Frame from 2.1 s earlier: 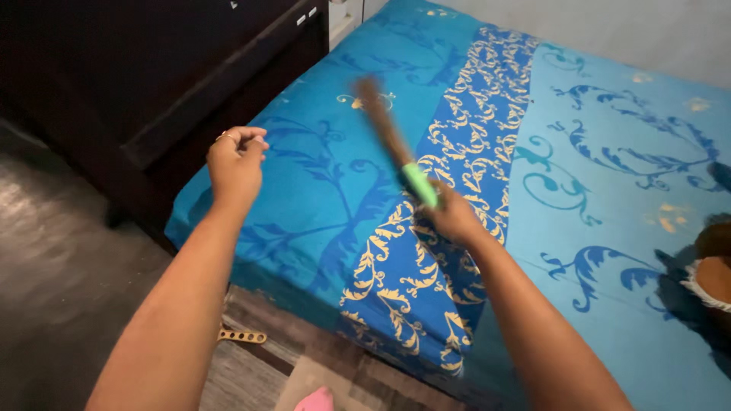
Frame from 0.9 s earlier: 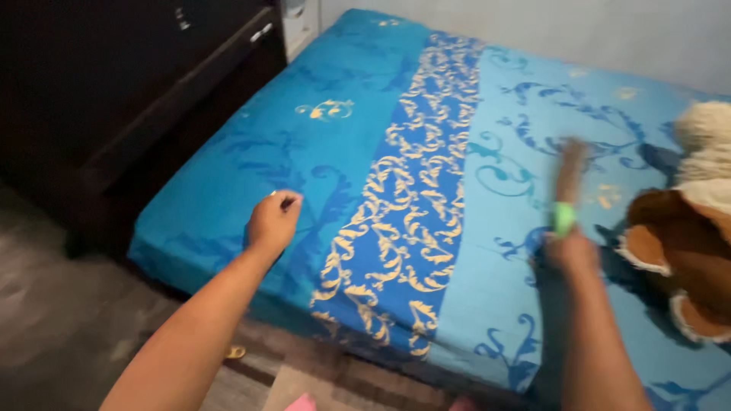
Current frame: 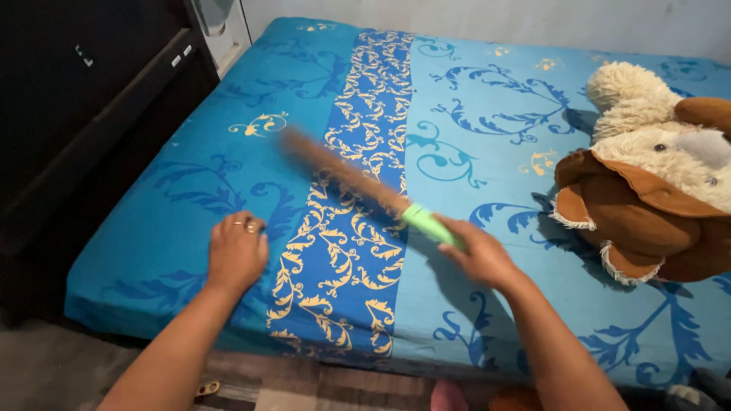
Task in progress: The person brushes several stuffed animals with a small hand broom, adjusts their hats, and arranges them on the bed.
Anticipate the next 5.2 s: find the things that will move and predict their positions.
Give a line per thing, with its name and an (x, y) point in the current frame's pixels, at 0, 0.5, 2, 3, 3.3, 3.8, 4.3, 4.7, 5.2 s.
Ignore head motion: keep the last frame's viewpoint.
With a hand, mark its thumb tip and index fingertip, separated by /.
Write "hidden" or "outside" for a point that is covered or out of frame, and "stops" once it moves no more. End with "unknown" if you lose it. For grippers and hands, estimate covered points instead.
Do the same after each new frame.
hand broom with green handle: (375, 194) (431, 197) (226, 325) (347, 158) (168, 281) (269, 166) (269, 168) (438, 85) (229, 154)
left hand: (264, 238)/(262, 226) (334, 240)/(328, 214) (45, 201)/(33, 191) (45, 193)/(55, 186) (58, 194)/(64, 187) (68, 194)/(76, 186) (126, 192)/(129, 189) (235, 213)/(206, 186) (244, 224)/(214, 203)
right hand: (439, 256)/(433, 221) (445, 274)/(454, 244) (343, 354)/(317, 312) (364, 214)/(374, 189) (289, 282)/(266, 248) (309, 217)/(314, 189) (319, 218)/(322, 183) (438, 145)/(454, 135) (302, 196)/(299, 163)

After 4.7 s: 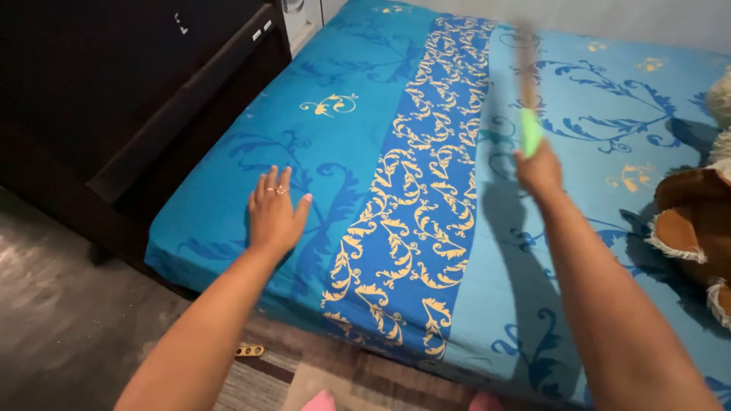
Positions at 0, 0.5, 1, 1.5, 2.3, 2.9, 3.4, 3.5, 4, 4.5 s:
hand broom with green handle: (528, 91) (307, 139) (316, 166) (350, 177) (350, 177) (350, 177) (350, 177) (350, 177) hidden hidden
cream teddy bear with brown hat: (702, 205) (702, 205) (702, 205) (702, 205) (702, 205) (702, 205) outside outside hidden hidden
left hand: (308, 198)/(284, 169) (313, 210)/(287, 185) (287, 189)/(268, 171) (444, 169)/(423, 145) (634, 109)/(597, 92) (500, 127)/(482, 126) (579, 142)/(559, 139) (588, 140)/(569, 138) outside outside
right hand: (515, 154)/(533, 146) (369, 189)/(369, 156) (365, 228)/(365, 191) (421, 237)/(423, 206) (567, 143)/(562, 128) (515, 136)/(524, 116) (672, 243)/(688, 237) (713, 251)/(711, 256) outside unknown

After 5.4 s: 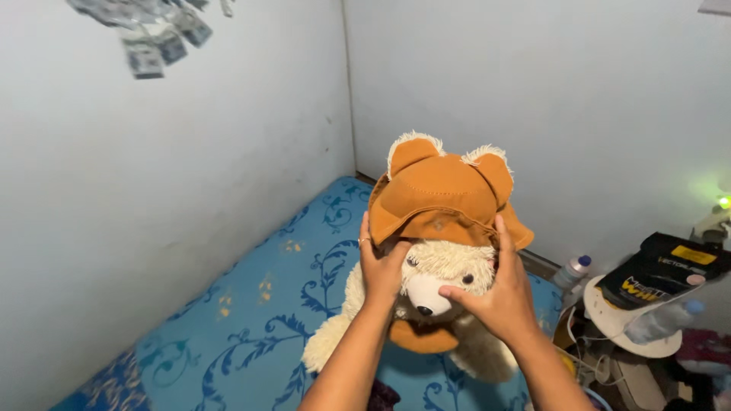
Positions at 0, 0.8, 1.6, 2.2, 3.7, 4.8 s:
cream teddy bear with brown hat: (434, 285) (371, 236) (361, 150) (365, 151) (378, 187) (378, 187)
left hand: (406, 239)/(368, 209) (364, 199)/(348, 184) (342, 159)/(333, 156) (340, 208)/(334, 206) (502, 324)/(508, 310) (521, 378)/(522, 363)
right hand: (440, 288)/(503, 213) (380, 212)/(405, 192) (370, 118)/(377, 114) (376, 126)/(384, 116) (546, 408)/(551, 405) outside

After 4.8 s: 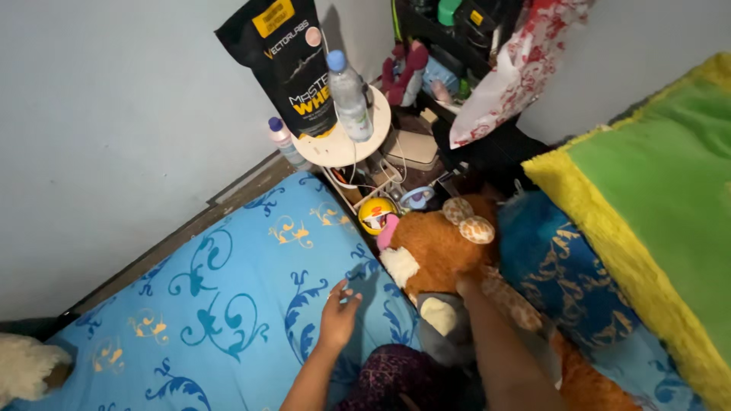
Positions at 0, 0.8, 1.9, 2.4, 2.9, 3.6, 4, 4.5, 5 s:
orange-brown plush animal with spotted shirt: (497, 285) (497, 285) (470, 274) (495, 295) (469, 289) (403, 246) (413, 230) (431, 234) (395, 237)
gray elephant plush: (448, 329) (465, 391) outside stops
left hand: (358, 297)/(345, 282) (359, 312)/(353, 294) (528, 321)/(518, 310) (604, 401)/(616, 386) (546, 294)/(548, 293) (375, 163)/(397, 173) (431, 225)/(491, 225) (491, 175)/(532, 183) (385, 158)/(413, 173)
right hand: (447, 261)/(450, 268) (490, 312)/(487, 326) outside outside outside outside outside outside outside

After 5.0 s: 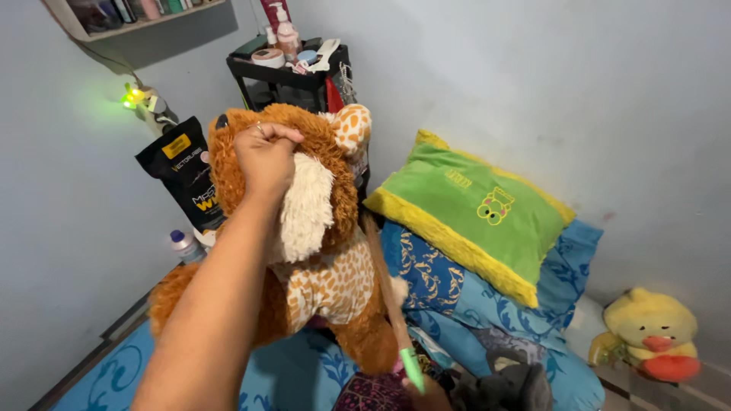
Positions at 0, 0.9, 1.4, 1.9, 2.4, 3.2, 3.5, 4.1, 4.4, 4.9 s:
hand broom with green handle: (391, 299) (434, 118) (464, 99) (368, 183) (399, 180) (344, 278) (346, 262) (355, 228) (353, 236) (286, 238)
orange-brown plush animal with spotted shirt: (308, 251) (320, 259) (355, 240) (385, 277) (354, 304) (368, 346) (356, 333) (303, 221) (263, 253) (191, 355)
left hand: (288, 140)/(298, 138) (300, 160)/(296, 167) (351, 220)/(318, 223) (338, 239)/(340, 250) (328, 276)/(335, 277) (330, 348)/(282, 361) (314, 327)/(301, 322) (255, 191)/(216, 153) (216, 246)/(180, 217) outside
right hand: (417, 362)/(414, 365) (396, 200)/(395, 177) (402, 175)/(412, 170) (345, 300)/(349, 284) (388, 262)/(391, 254) (368, 352)/(365, 342) (388, 339)/(391, 328) (394, 308)/(401, 286) (403, 312)/(410, 298) (337, 306)/(345, 306)

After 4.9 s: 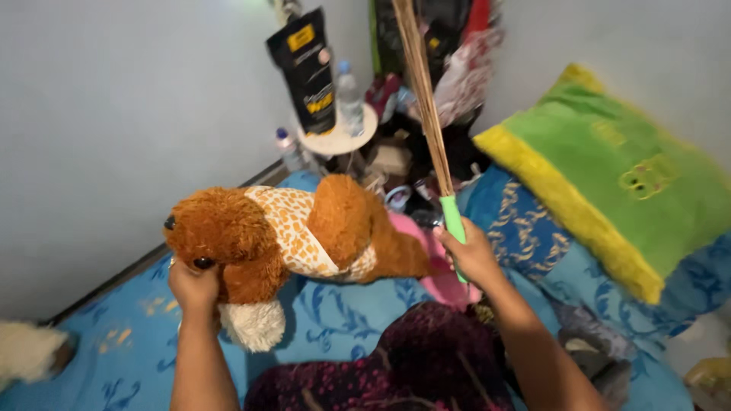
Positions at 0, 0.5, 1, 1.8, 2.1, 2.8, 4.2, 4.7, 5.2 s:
hand broom with green handle: (434, 143) (361, 258) (276, 249) (399, 244) (393, 244) (451, 247) (455, 183) (481, 199) (428, 237)
orange-brown plush animal with spotted shirt: (291, 234) (295, 271) (296, 271) (298, 277) (299, 280) (288, 279) (355, 226) (357, 227) (350, 232)
left hand: (218, 261)/(196, 247) (226, 335)/(211, 331) (310, 298)/(291, 284) (286, 315)/(291, 299) (292, 324)/(291, 298) (200, 325)/(149, 353) (332, 257)/(338, 229) (330, 253)/(337, 227) (326, 253)/(318, 223)
right hand: (437, 230)/(443, 233) (394, 302)/(402, 286) (349, 306)/(359, 283) (428, 285)/(443, 277) (427, 288)/(448, 287) (473, 309)/(474, 296) (463, 275)/(476, 269) (477, 290)/(484, 286) (457, 295)/(464, 289)

